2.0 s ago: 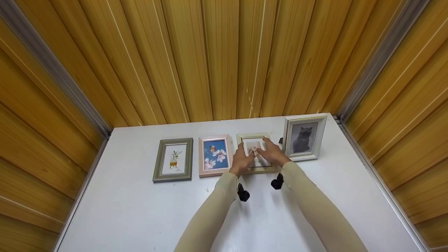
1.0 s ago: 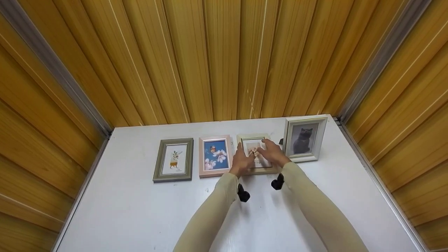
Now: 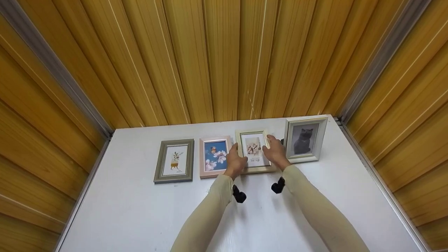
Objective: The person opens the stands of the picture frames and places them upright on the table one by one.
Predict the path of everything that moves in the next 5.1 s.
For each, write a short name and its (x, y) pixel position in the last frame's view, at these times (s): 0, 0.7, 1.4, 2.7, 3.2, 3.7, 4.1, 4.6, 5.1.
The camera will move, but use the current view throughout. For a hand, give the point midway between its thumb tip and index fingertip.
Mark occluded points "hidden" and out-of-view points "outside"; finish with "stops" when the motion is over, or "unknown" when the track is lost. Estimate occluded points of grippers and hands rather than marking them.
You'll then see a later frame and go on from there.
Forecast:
cream picture frame with bouquet photo: (254, 150) (254, 148) (252, 142) (252, 141) (252, 140) stops
right hand: (270, 143) (273, 141) (271, 139) (271, 136) (270, 134) (269, 134) (270, 133) (270, 130) (259, 117)

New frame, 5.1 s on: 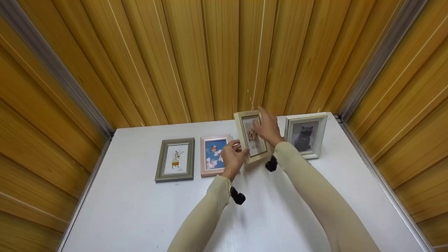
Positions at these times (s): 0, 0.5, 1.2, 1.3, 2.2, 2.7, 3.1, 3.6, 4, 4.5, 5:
cream picture frame with bouquet photo: (253, 136) (253, 136) (253, 136) (253, 136) (256, 136) (261, 136) stops
left hand: (249, 147) (250, 146) (250, 145) (251, 145) (259, 146) (263, 148) (266, 151) (266, 152) (263, 152) (252, 150) (246, 149)
right hand: (259, 115) (241, 114) (241, 117) (241, 117) (250, 116) (258, 114) (261, 117) stops

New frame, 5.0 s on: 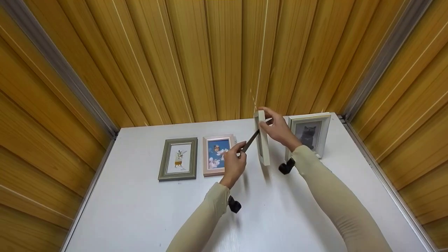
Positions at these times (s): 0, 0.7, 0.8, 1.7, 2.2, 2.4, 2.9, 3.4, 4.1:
left hand: (248, 149) (261, 138) (265, 139) (264, 147) (264, 148) (263, 146) (255, 147) (250, 151) (250, 152)
right hand: (262, 117) (261, 113) (261, 113) (256, 116) (256, 116) (258, 114) (272, 125) (275, 132) (275, 136)

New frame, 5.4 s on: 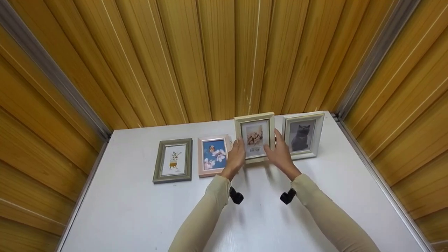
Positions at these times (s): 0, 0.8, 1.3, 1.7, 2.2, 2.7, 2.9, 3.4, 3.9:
left hand: (242, 141) (244, 142) (246, 144) (247, 144) (247, 145) (246, 144) (244, 144) (239, 144) (231, 149)
right hand: (274, 138) (274, 142) (276, 143) (277, 143) (277, 144) (278, 143) (278, 143) (272, 144) (260, 147)

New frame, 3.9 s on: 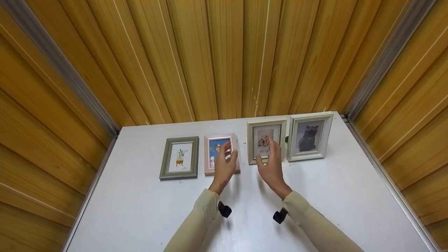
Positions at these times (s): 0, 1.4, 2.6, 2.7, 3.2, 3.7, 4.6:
left hand: (238, 148) (219, 151) (214, 156) (214, 157) (216, 158) (216, 161) (213, 159)
right hand: (267, 147) (239, 148) (233, 147) (233, 147) (234, 148) (235, 152) (234, 155)

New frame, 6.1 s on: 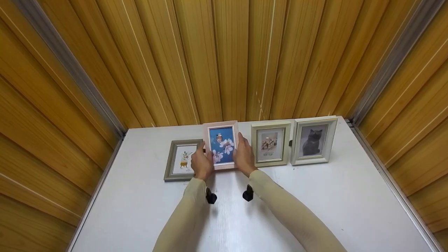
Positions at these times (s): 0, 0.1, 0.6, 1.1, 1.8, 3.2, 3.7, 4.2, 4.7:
left hand: (210, 148) (210, 148) (210, 148) (212, 149) (214, 151) (218, 151) stops
right hand: (241, 142) (241, 142) (240, 141) (241, 141) (241, 138) (237, 134) stops

